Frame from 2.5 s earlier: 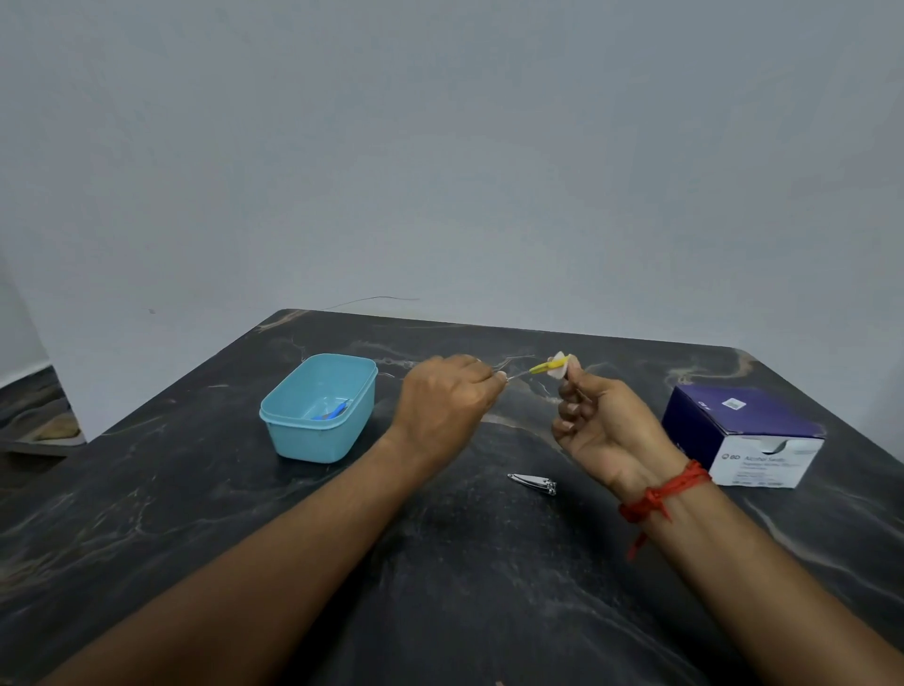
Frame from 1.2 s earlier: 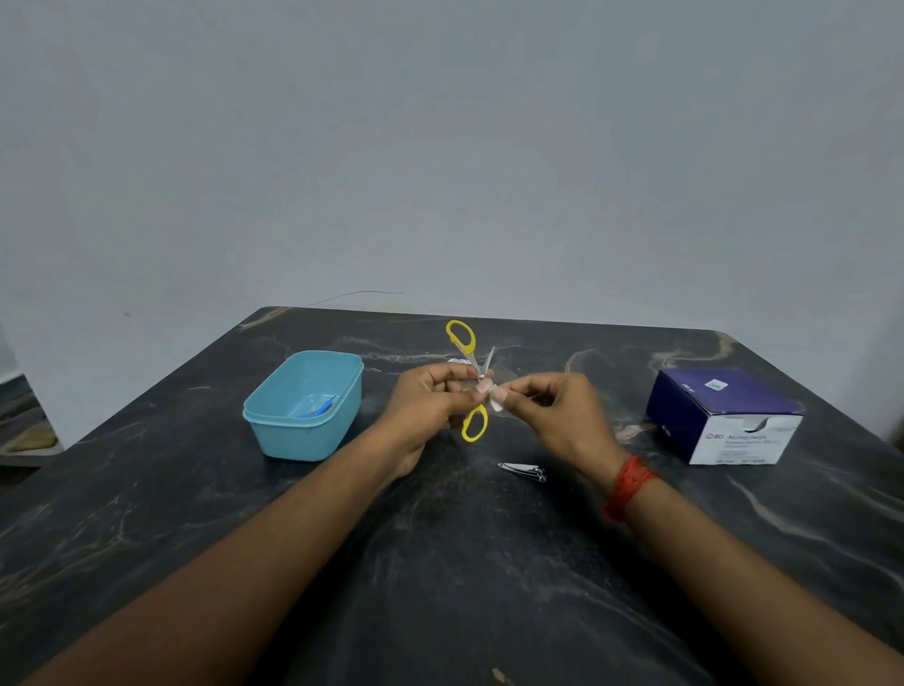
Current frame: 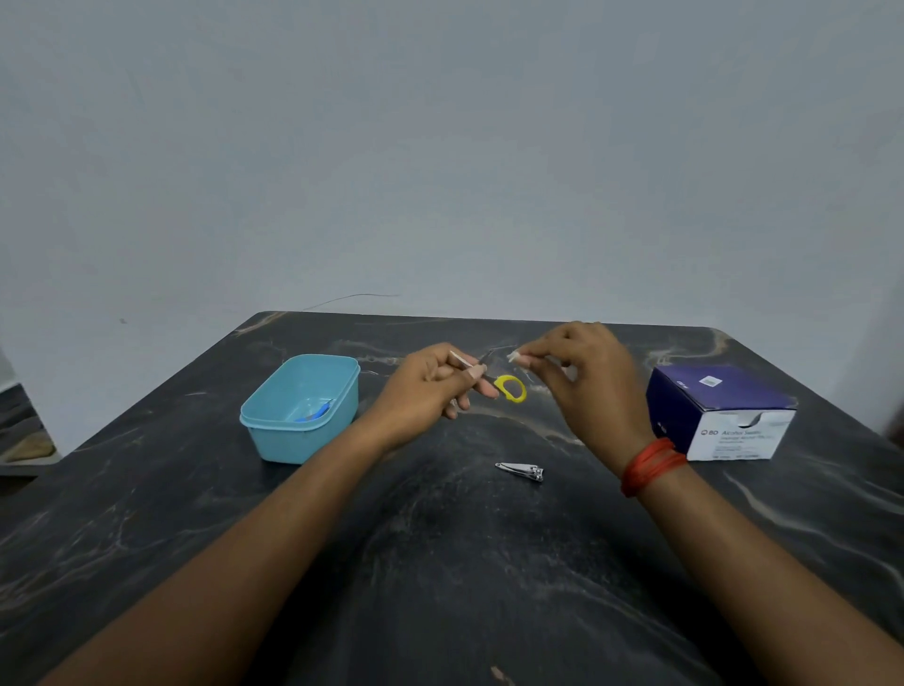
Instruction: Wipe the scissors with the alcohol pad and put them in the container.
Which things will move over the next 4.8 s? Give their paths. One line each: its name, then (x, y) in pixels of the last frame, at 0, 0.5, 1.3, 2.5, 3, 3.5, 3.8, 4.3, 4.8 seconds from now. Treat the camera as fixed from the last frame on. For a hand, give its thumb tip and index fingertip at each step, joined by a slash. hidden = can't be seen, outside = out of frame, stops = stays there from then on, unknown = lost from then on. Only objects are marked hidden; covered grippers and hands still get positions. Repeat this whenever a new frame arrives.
yellow-handled scissors: (490, 379) (494, 379) (497, 372) (480, 369) (486, 372) (502, 363) (511, 357) (505, 354) (489, 350)
white alcohol pad: (514, 358) (511, 376) (535, 341) (541, 341) (523, 362) (513, 356) (532, 337) (536, 350) (535, 334)
left hand: (479, 367)/(476, 374) (480, 367)/(477, 374) (497, 375)/(498, 383) (475, 369)/(478, 376) (480, 372)/(481, 377) (491, 368)/(490, 371) (499, 366)/(495, 371) (482, 355)/(486, 345) (469, 348)/(493, 382)
right hand: (521, 354)/(519, 353) (514, 374)/(509, 370) (537, 348)/(525, 349) (544, 337)/(542, 338) (541, 364)/(536, 366) (523, 351)/(518, 352) (535, 337)/(532, 348) (534, 342)/(536, 357) (540, 329)/(523, 336)

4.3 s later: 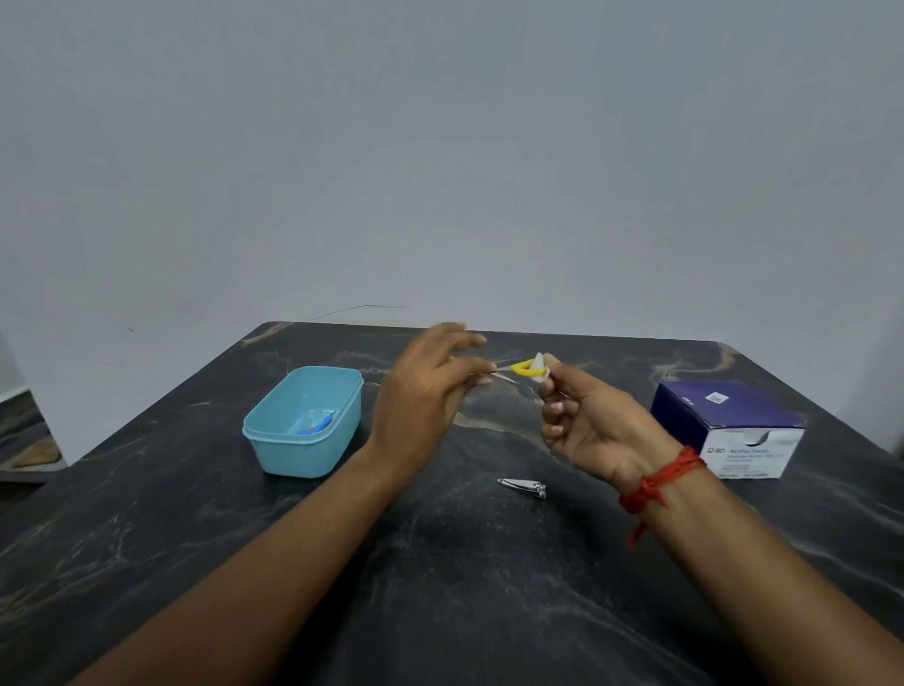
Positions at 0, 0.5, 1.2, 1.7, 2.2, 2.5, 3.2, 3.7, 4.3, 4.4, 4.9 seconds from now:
yellow-handled scissors: (508, 369) (492, 364) (472, 384) (489, 402) (492, 435) (494, 372) (485, 361) (494, 387) (433, 389) (392, 384) (315, 382)
white alcohol pad: (540, 365) (538, 350) (510, 418) (510, 408) (506, 396) (539, 350) (525, 371) (507, 409) (519, 408) stops
left hand: (485, 370)/(489, 359) (472, 363)/(496, 397) (469, 380)/(473, 377) (488, 405)/(492, 396) (497, 437)/(502, 425) (492, 425)/(492, 416) (477, 383)/(479, 378) (490, 398)/(489, 394) (428, 395)/(420, 385) (392, 388)/(384, 380) (315, 373)/(310, 375)
right hand: (537, 357)/(539, 372) (543, 345)/(527, 351) (508, 415)/(515, 433) (515, 391)/(517, 416) (512, 391)/(510, 393) (552, 352)/(536, 355) (528, 362)/(516, 375) (502, 404)/(508, 403) (515, 407)/(516, 404) (519, 403)/(517, 405) (525, 411)/(518, 405)

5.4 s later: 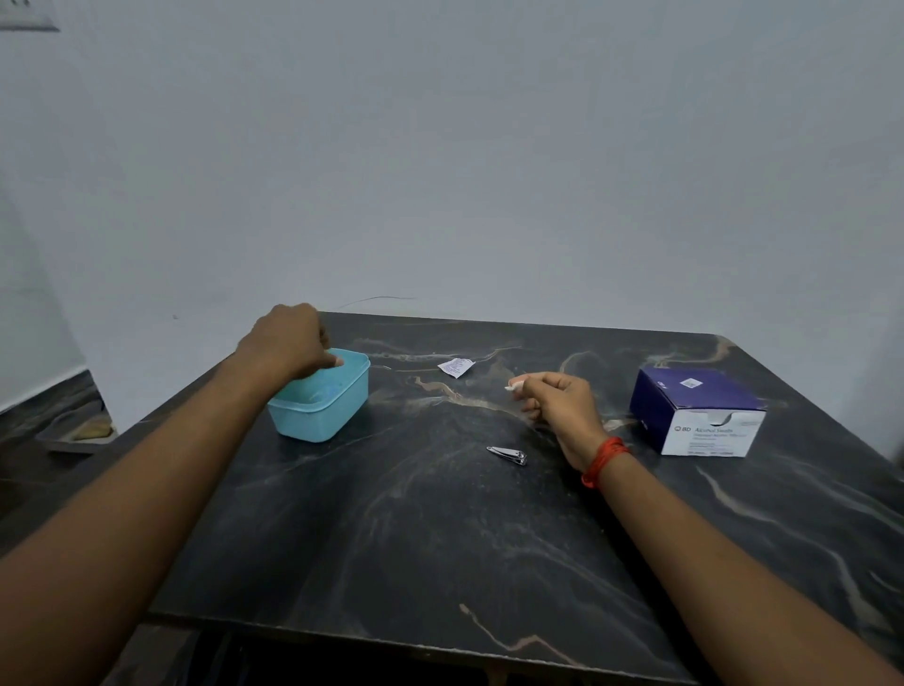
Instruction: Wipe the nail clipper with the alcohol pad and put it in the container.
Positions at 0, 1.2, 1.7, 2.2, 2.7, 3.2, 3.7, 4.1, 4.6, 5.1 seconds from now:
white alcohol pad: (513, 386) (505, 381) (492, 384) (493, 377) (486, 382) (491, 376) (489, 392) (486, 393) (490, 393) (488, 379)
metal nail clipper: (507, 454) (489, 388) (486, 390) (490, 394) (490, 393) (472, 365) (480, 386) (475, 384) (476, 384) (486, 392)
left hand: (341, 363)/(321, 352) (481, 402)/(478, 395) (480, 401)/(479, 394) (493, 401)/(494, 397) (495, 399)/(497, 386) (479, 373)/(478, 365) (477, 384)/(479, 373) (472, 381)/(473, 377) (469, 380)/(470, 375) (495, 408)/(490, 405)
right hand: (518, 391)/(509, 391) (504, 386)/(506, 383) (496, 381)/(495, 382) (494, 382)/(496, 375) (489, 382)/(489, 377) (493, 375)/(495, 367) (488, 395)/(490, 397) (483, 397)/(487, 395) (487, 397)/(491, 396) (488, 381)/(486, 384)

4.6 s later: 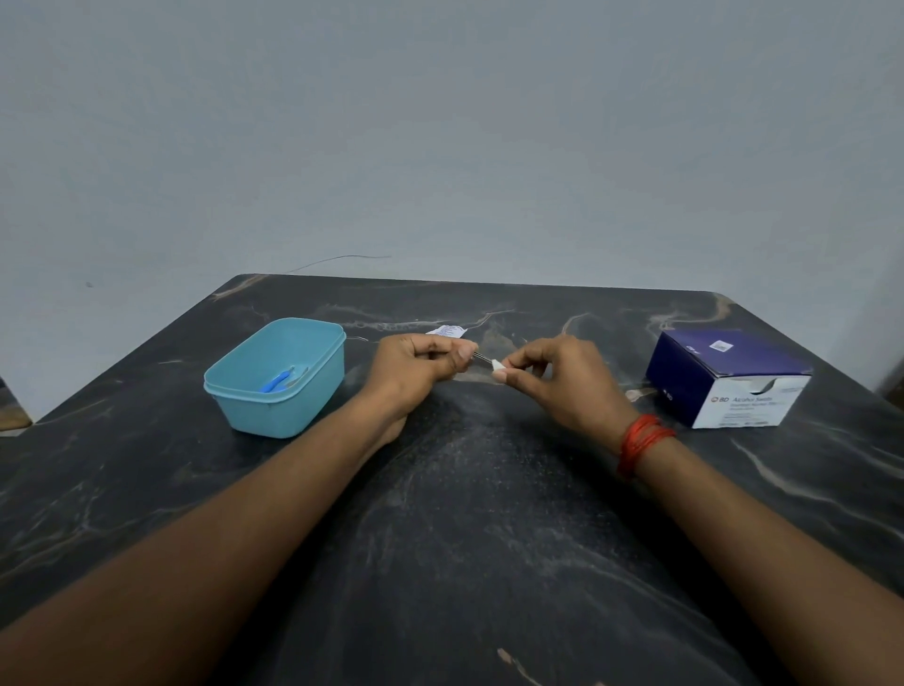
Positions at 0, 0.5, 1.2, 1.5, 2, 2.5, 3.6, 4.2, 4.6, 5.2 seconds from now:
white alcohol pad: (497, 366) (496, 350) (497, 381) (493, 386) (478, 396) (481, 369) (502, 348) (501, 335) (500, 344) (488, 365)
metal nail clipper: (480, 356) (494, 365) (490, 382) (488, 386) (465, 383) (483, 377) (483, 346) (491, 349) (487, 359) (470, 361)
left hand: (471, 351)/(471, 346) (505, 385)/(498, 380) (497, 401)/(491, 391) (480, 390)/(485, 392) (467, 357)/(462, 368) (478, 372)/(474, 367) (476, 346)/(469, 352) (491, 365)/(487, 366) (487, 374)/(484, 371) (472, 345)/(477, 348)
right hand: (493, 371)/(497, 370) (496, 353)/(493, 356) (492, 385)/(497, 378) (487, 392)/(493, 389) (474, 400)/(478, 390) (479, 372)/(481, 366) (497, 354)/(494, 359) (507, 343)/(502, 339) (503, 346)/(498, 346) (488, 368)/(485, 369)

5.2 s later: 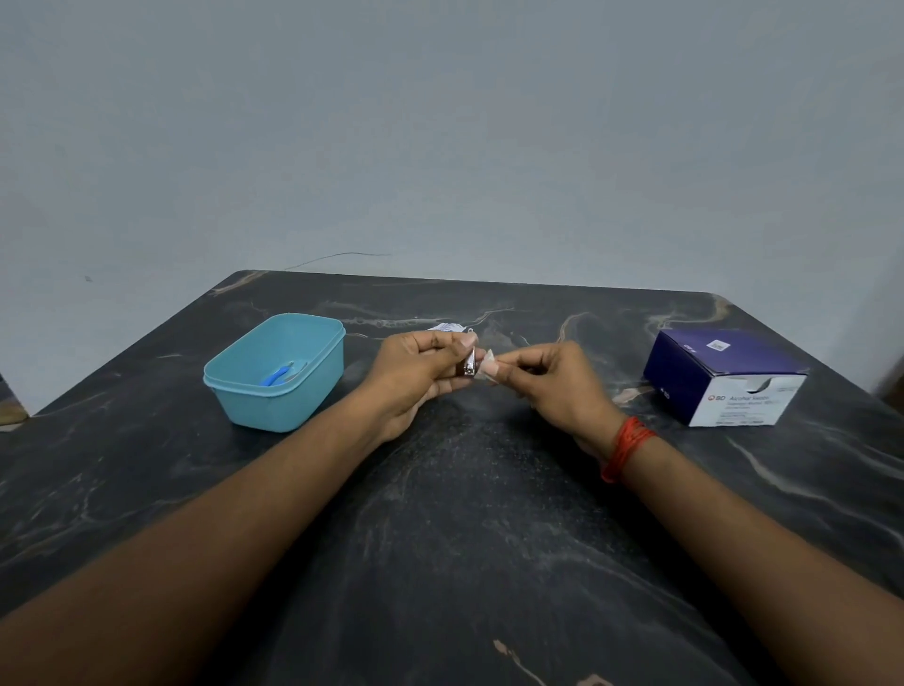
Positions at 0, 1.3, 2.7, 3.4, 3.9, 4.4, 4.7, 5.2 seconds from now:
white alcohol pad: (487, 362) (494, 362) (539, 327) (546, 305) (493, 359) (499, 362) (513, 342) (506, 325)
metal nail clipper: (469, 358) (480, 386) (512, 350) (495, 344) (483, 362) (486, 359) (493, 348) (504, 342)
left hand: (472, 342)/(476, 344) (480, 373)/(479, 366) (504, 368)/(496, 358) (482, 358)/(490, 339) (473, 355)/(489, 352) (471, 351)/(486, 349) (476, 348)/(481, 338) (499, 360)/(495, 352)
right hand: (487, 364)/(484, 366) (491, 362)/(496, 375) (533, 326)/(527, 340) (547, 306)/(547, 305) (495, 364)/(493, 349) (497, 365)/(498, 354) (511, 345)/(512, 347) (508, 328)/(498, 335)

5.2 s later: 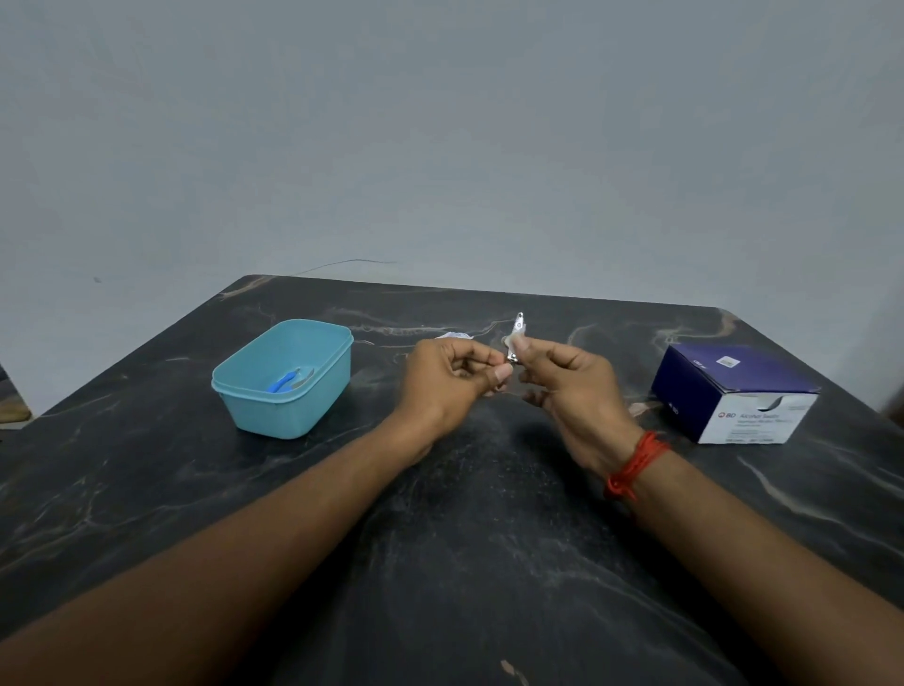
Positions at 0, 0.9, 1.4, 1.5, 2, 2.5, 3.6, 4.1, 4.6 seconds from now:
white alcohol pad: (516, 337) (491, 375) (484, 392) (481, 399) (486, 383) (526, 353) (526, 343) (517, 356) (519, 361)
metal nail clipper: (513, 354) (475, 373) (468, 366) (466, 366) (471, 364) (496, 356) (517, 370) (498, 345) (499, 348)
left hand: (507, 372)/(504, 364) (474, 341)/(472, 346) (457, 328)/(449, 328) (454, 328)/(446, 329) (460, 335)/(454, 332) (470, 354)/(470, 351) (515, 391)/(517, 391) (490, 371)/(493, 352) (494, 378)/(496, 348)
right hand: (517, 340)/(507, 346) (491, 376)/(485, 383) (480, 395)/(482, 406) (478, 404)/(484, 414) (482, 385)/(484, 394) (523, 358)/(517, 365) (523, 347)/(521, 352) (521, 352)/(518, 350) (521, 372)/(521, 356)

